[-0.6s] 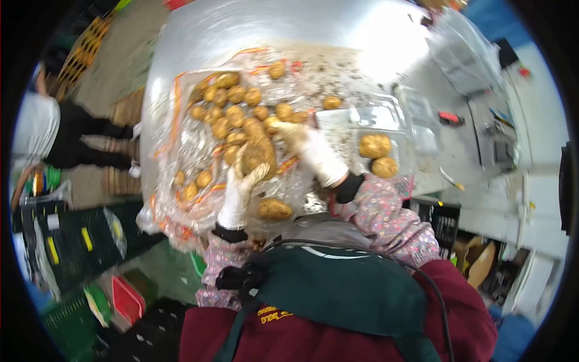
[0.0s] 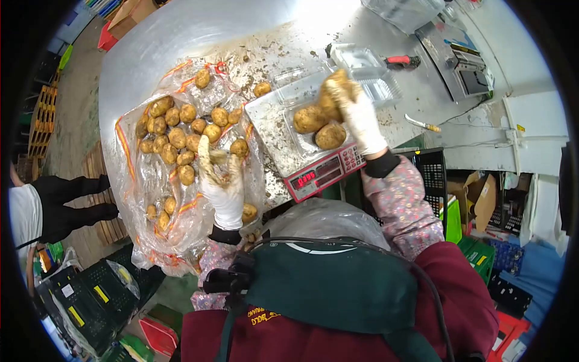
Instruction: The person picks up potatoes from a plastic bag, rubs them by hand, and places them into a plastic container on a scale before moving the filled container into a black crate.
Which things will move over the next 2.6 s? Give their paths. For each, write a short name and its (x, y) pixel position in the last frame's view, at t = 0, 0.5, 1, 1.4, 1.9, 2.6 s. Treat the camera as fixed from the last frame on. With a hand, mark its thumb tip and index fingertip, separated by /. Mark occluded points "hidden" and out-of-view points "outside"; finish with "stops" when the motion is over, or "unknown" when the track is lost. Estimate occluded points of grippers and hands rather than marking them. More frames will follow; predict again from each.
large oblong potato: (335, 94) (342, 107) (347, 115) (347, 115) (347, 115) (423, 205)
clear plastic clamshell container with potatoes: (318, 123) (318, 123) (318, 123) (323, 122) (315, 124) (399, 186)
left hand: (236, 161)/(214, 142) (318, 135)/(301, 108) (278, 111)/(266, 102) (288, 103)/(293, 93) (299, 147)/(297, 144) (407, 154)/(409, 143)
right hand: (328, 85)/(331, 86) (338, 111)/(361, 91) (365, 115)/(374, 97) (366, 117)/(366, 105) (362, 141)/(357, 145) (429, 197)/(418, 177)

